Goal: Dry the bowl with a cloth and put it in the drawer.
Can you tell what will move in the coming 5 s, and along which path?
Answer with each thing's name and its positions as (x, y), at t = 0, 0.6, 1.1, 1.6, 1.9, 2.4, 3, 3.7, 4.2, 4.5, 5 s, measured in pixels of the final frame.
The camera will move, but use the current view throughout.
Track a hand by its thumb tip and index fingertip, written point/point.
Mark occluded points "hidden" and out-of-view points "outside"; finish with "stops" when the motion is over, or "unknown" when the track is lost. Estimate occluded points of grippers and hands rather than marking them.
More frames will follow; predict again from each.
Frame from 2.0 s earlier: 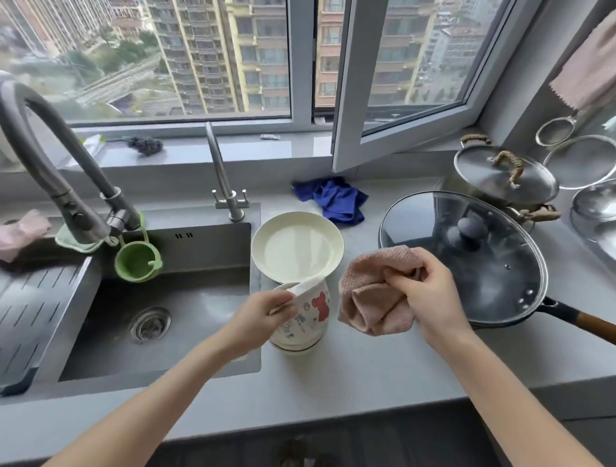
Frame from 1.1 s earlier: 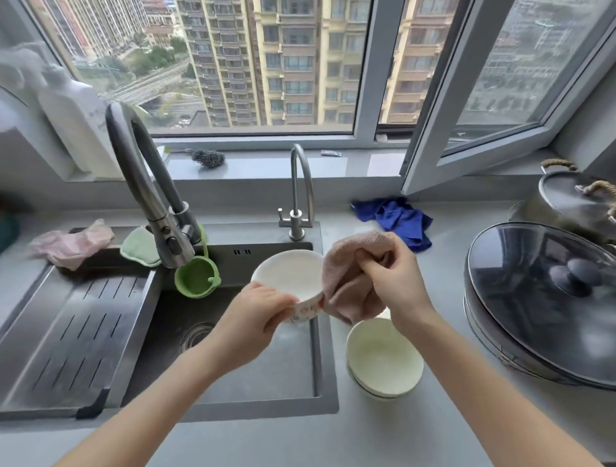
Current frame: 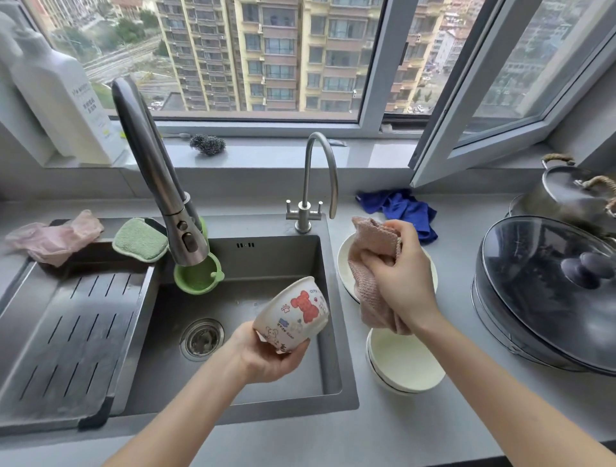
pink dish cloth: (372, 272) (288, 307) (331, 361) (321, 304) (310, 371) (330, 360) (355, 448) (336, 386) (395, 341) (375, 326) (362, 336)
white bowl with red cartoon print: (292, 315) (293, 321) (300, 331) (308, 359) (308, 346) (311, 370) (327, 362) (329, 357) (335, 329) (362, 359) (356, 294)
left hand: (285, 322)/(303, 324) (281, 266)/(302, 290) (300, 284)/(306, 310) (309, 298)/(324, 321) (319, 296)/(310, 326) (303, 310)/(318, 335) (326, 314)/(328, 342) (341, 309)/(336, 334) (316, 291)/(334, 309) (361, 298)/(358, 332) (337, 284)/(344, 274)
right hand: (359, 250)/(376, 225) (298, 306)/(283, 280) (290, 344)/(296, 350) (317, 331)/(308, 343) (302, 369)/(310, 372) (361, 314)/(353, 288) (305, 383)/(284, 378) (343, 386)/(312, 372) (395, 302)/(387, 317) (359, 316)/(363, 252) (366, 294)/(374, 282)

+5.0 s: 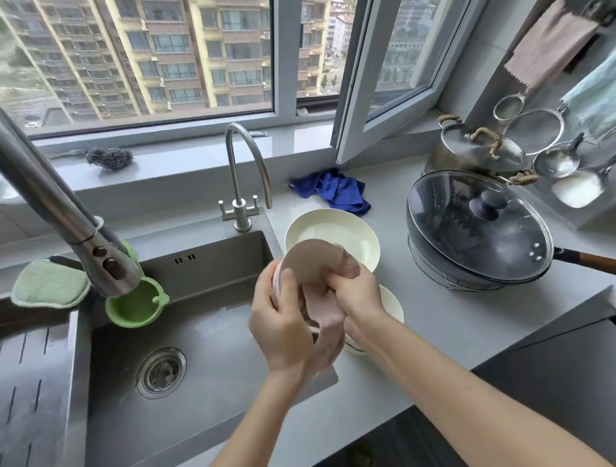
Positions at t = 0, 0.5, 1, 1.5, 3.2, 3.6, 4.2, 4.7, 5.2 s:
pink dish cloth: (325, 313) (331, 306) (330, 353) (317, 351) outside outside outside hidden hidden
white bowl with red cartoon print: (310, 274) (312, 318) (308, 303) (310, 294) (507, 381) outside outside hidden hidden
left hand: (290, 269)/(295, 258) (304, 267)/(278, 228) (309, 272)/(308, 261) (300, 267)/(308, 260) (488, 365)/(501, 365) outside outside outside unknown
right hand: (320, 272)/(325, 259) (306, 273)/(302, 253) (323, 292)/(320, 276) (317, 282)/(323, 272) outside outside unknown

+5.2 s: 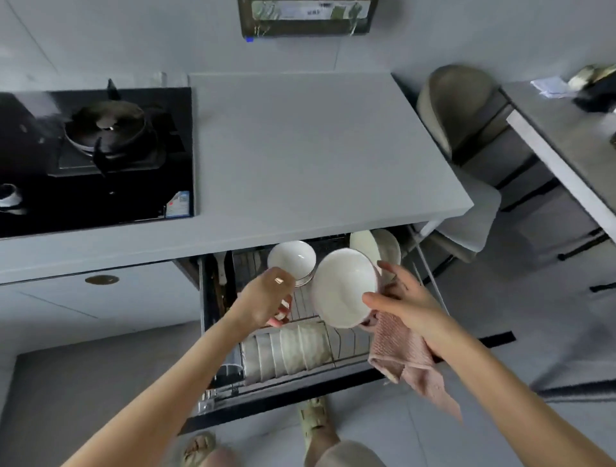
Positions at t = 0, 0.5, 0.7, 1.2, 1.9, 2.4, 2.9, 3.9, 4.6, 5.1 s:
pink dish cloth: (402, 354) (384, 342) (369, 350) (365, 349) outside hidden hidden hidden hidden hidden
white bowl with red cartoon print: (345, 287) (358, 323) (350, 326) (344, 332) hidden hidden hidden hidden hidden hidden
left hand: (290, 279)/(294, 283) (261, 304)/(267, 307) (249, 314)/(255, 314) (236, 330)/(239, 334) outside unknown
right hand: (361, 307)/(372, 268) (350, 327)/(362, 308) (339, 332)/(354, 314) (332, 326)/(349, 313) outside unknown

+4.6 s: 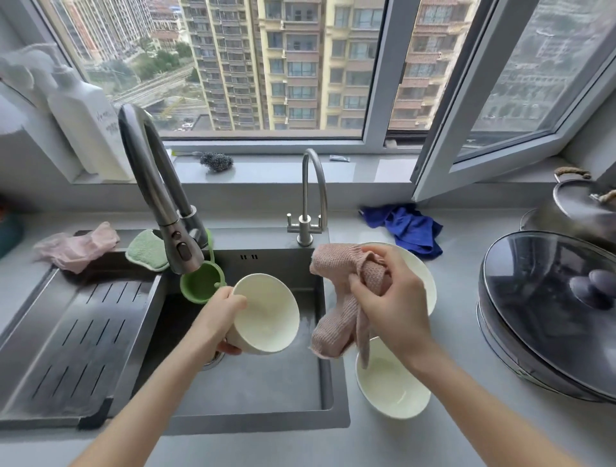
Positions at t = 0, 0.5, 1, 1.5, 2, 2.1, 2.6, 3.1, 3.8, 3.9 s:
pink dish cloth: (344, 294) (313, 297) (280, 359) (297, 340) (336, 371) (334, 364) (394, 318) (388, 326) (353, 375) (360, 374)
cream bowl: (263, 314) (259, 324) (290, 350) (300, 348) (334, 333) (340, 329) (341, 362) (342, 328) (370, 287) (372, 288)
left hand: (246, 301)/(250, 295) (251, 292)/(248, 305) (288, 300)/(290, 334) (300, 293)/(318, 323) (325, 292)/(323, 324) (328, 294)/(325, 324) (348, 297)/(337, 325) (332, 281)/(333, 309) (358, 270)/(342, 256) (361, 288)/(346, 266)
right hand: (349, 275)/(356, 252) (321, 274)/(329, 253) (304, 374)/(296, 398) (294, 370)/(265, 353) (309, 335)/(307, 368) (317, 325)/(298, 333) (354, 357)/(351, 355) (396, 311)/(371, 313) (352, 315)/(355, 317) (355, 315)/(362, 315)

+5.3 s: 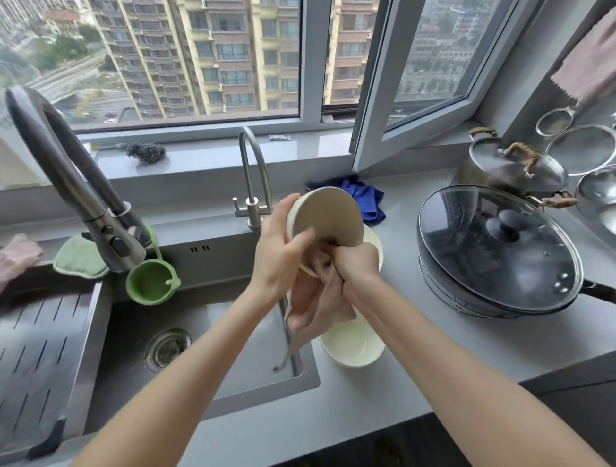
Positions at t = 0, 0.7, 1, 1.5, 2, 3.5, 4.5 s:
pink dish cloth: (316, 299) (318, 307) (379, 300) (442, 316) (588, 280) hidden hidden
cream bowl: (325, 226) (337, 227) (343, 239) (405, 267) (486, 311) outside hidden
left hand: (316, 234)/(307, 197) (312, 234)/(319, 200) (324, 250)/(328, 242) (376, 282)/(390, 264) (465, 259)/(481, 284) outside unknown
right hand: (325, 249)/(331, 246) (320, 261)/(327, 258) (403, 246)/(430, 219) (448, 193)/(432, 190) outside unknown

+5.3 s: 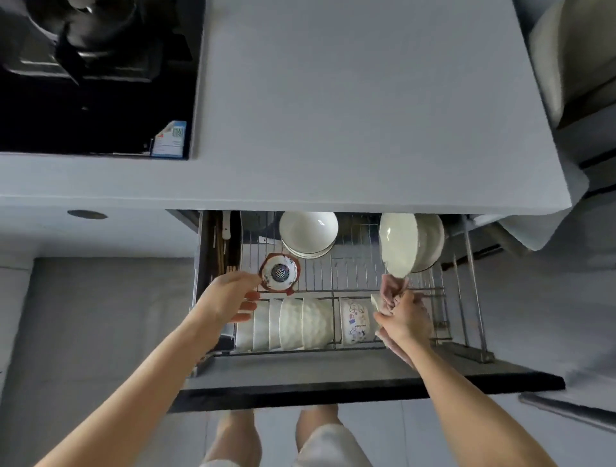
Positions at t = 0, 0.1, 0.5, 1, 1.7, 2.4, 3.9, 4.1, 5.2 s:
pink dish cloth: (390, 303) (384, 302) (372, 312) (255, 322) hidden hidden hidden hidden hidden
cream bowl: (381, 313) (377, 309) (364, 314) hidden hidden hidden hidden hidden hidden
left hand: (258, 278)/(263, 284) (254, 282)/(260, 285) (255, 297)/(257, 302) (120, 372)/(138, 368) unknown
right hand: (371, 311)/(398, 305) (367, 309)/(394, 302) (358, 311)/(383, 306) (220, 316)/(247, 278) unknown

